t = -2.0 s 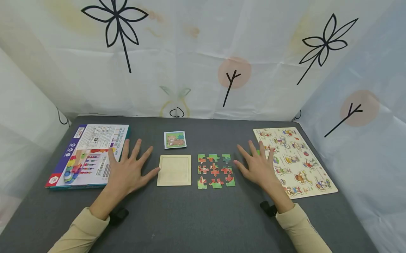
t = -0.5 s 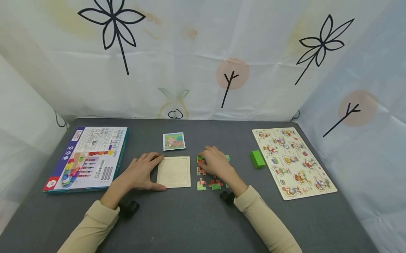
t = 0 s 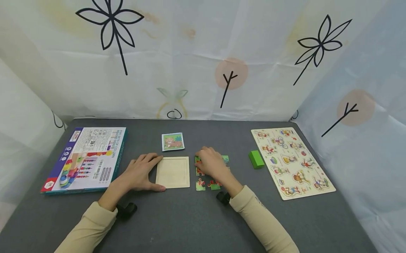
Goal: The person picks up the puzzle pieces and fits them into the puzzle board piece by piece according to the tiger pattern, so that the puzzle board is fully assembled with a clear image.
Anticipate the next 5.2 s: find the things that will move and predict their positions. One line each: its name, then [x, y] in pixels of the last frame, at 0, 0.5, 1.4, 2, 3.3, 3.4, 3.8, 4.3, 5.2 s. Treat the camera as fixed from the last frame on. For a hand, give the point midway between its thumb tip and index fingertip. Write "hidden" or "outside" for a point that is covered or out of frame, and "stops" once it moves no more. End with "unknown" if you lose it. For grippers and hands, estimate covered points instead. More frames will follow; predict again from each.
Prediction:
green and orange corner puzzle piece: [198, 160] [197, 159] [166, 163] stops
right hand: [194, 163] [195, 161] [161, 166] [161, 166] [164, 160] [168, 158] [185, 154] [203, 157] [205, 160]

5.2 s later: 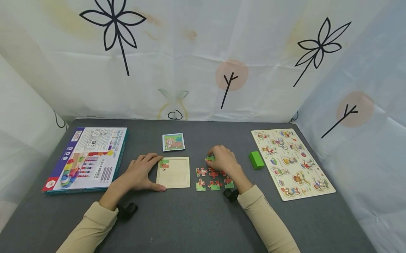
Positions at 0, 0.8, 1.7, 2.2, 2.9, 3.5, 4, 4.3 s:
green edge puzzle piece: [211, 159] [203, 158] [183, 159] [172, 161] stops
right hand: [205, 160] [198, 159] [177, 160] [167, 163] stops

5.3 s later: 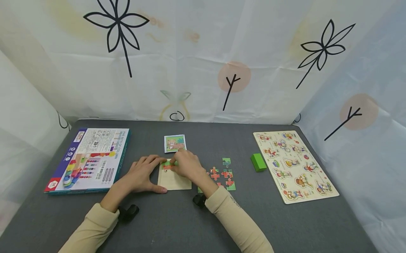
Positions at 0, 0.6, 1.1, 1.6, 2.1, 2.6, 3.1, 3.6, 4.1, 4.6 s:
green and teal corner puzzle piece: [226, 162] [226, 162] [226, 162] [226, 162] [226, 160] [226, 161] [225, 160] [217, 159] [201, 158] [185, 161]
right hand: [168, 168] [178, 159] [204, 154] [218, 158] [221, 161] [221, 162] [220, 162] [213, 160] [195, 160] [179, 164]

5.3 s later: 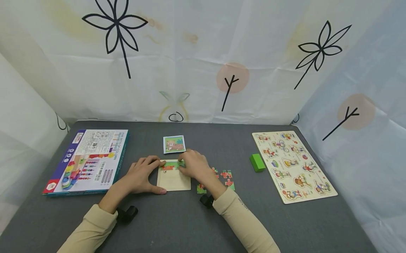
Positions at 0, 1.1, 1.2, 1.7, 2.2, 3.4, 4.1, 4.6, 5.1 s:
orange tiger-face edge puzzle piece: [202, 175] [202, 175] [202, 175] [202, 175] [202, 175] [202, 173] [200, 173] [191, 169] [173, 171]
right hand: [177, 165] [177, 168] [177, 167] [179, 163] [190, 164] [196, 177] [195, 175] [186, 172] [168, 175]

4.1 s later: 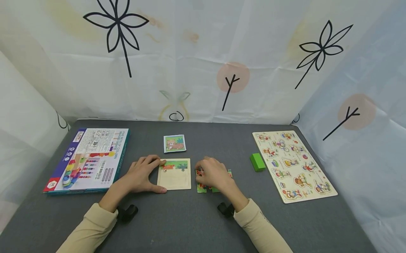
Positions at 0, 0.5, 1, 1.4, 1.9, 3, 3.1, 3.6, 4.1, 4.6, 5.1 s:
orange tiger-face edge puzzle piece: [200, 172] [192, 169] [174, 170] [167, 172] stops
right hand: [195, 174] [187, 171] [169, 174] [162, 175] [162, 173] [165, 174] [165, 174] [166, 174] [177, 164] [198, 165] [208, 172]

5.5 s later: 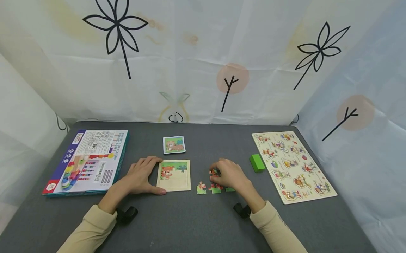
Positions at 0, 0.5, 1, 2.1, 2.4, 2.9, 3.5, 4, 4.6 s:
orange cross-shaped puzzle piece: [214, 173] [215, 173] [213, 172] [199, 167] [189, 167] [178, 169] [172, 172] stops
right hand: [208, 177] [209, 177] [208, 178] [193, 171] [183, 170] [172, 172] [167, 175] [170, 176] [170, 176]

